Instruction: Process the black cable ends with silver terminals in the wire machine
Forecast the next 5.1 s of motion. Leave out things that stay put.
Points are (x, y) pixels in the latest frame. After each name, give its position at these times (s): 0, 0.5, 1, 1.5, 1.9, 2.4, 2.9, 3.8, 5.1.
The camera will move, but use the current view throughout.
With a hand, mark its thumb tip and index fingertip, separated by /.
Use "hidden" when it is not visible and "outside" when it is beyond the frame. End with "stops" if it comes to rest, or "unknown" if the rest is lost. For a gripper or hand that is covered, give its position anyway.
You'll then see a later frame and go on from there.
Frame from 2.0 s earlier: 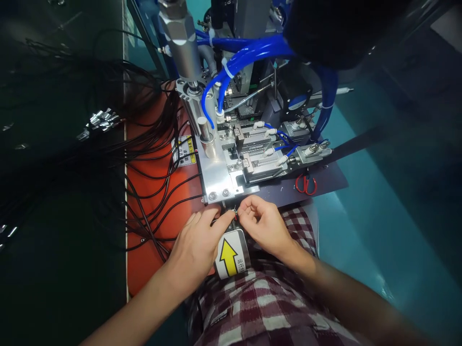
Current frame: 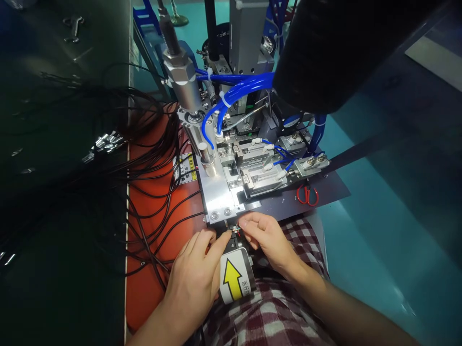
right hand: (238, 220)/(239, 228) (237, 223)/(239, 229) (236, 224)/(240, 232) (243, 233)/(242, 242) (240, 227)/(243, 235) (240, 226)/(242, 231) (241, 219)/(241, 230) (239, 227)/(242, 231) (233, 219)/(239, 229)

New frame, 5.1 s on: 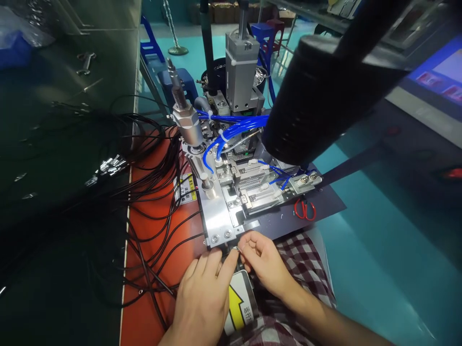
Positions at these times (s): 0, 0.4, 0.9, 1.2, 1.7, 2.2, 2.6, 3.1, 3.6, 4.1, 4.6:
left hand: (218, 273)/(235, 254) (216, 270)/(233, 256) (218, 268)/(230, 255) (212, 265)/(223, 258) (206, 277)/(226, 258) (203, 278)/(224, 255) (205, 279)/(224, 256) (212, 281)/(232, 255) (223, 271)/(239, 253) stops
right hand: (235, 241)/(241, 250) (238, 242)/(242, 251) (239, 242)/(241, 252) (240, 243)/(244, 254) (239, 243)/(244, 254) (239, 243)/(243, 253) (239, 243)/(243, 253) (240, 242)/(244, 253) (239, 243)/(243, 252) (243, 247)/(244, 256) (241, 251)/(245, 256)

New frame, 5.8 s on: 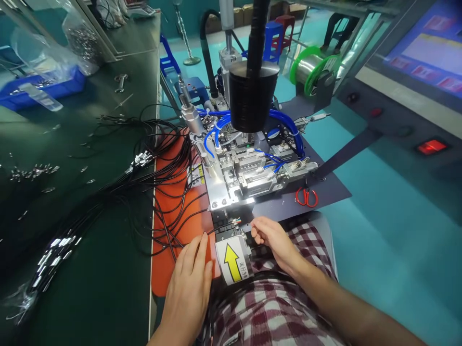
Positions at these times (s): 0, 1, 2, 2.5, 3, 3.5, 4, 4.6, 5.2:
black cable with stripped wire ends: hidden hidden (249, 250) (228, 251) (238, 241) stops
left hand: (207, 264)/(207, 235) (205, 249)/(206, 226) (221, 256)/(227, 256) (223, 264)/(224, 242) (243, 243)/(243, 250) (239, 236)/(238, 248) (241, 240)/(234, 246) (238, 236)/(238, 239) (236, 235)/(236, 240)
right hand: (252, 220)/(252, 228) (268, 232)/(270, 239) (254, 266)/(248, 241) (232, 246)/(236, 251) (241, 236)/(243, 243) (241, 230)/(243, 238) (242, 235)/(246, 243) (238, 242)/(243, 247) (235, 241)/(240, 250)

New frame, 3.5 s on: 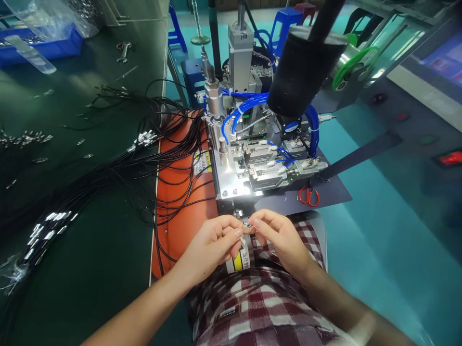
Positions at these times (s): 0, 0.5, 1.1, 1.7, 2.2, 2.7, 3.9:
left hand: (249, 226)/(246, 238) (251, 230)/(241, 235) (247, 226)/(245, 229) (245, 225)/(243, 230) (244, 222)/(240, 231) stops
right hand: (251, 220)/(251, 228) (252, 225)/(253, 233) (246, 232)/(249, 237) (242, 231)/(247, 240) (247, 225)/(246, 229) (245, 227)/(247, 232) (241, 225)/(244, 229)

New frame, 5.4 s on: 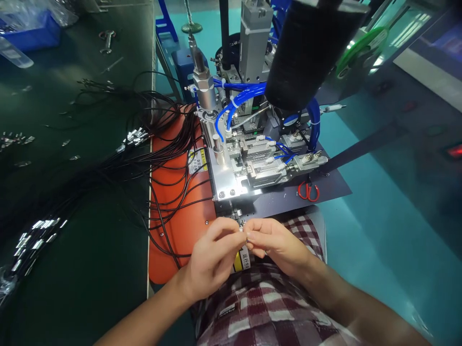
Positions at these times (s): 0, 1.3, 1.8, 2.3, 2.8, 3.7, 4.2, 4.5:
black cable with stripped wire ends: (244, 237) (240, 212) stops
left hand: (239, 244)/(252, 243) (225, 224)/(237, 214) stops
right hand: (244, 233)/(249, 243) (242, 210)/(248, 217) stops

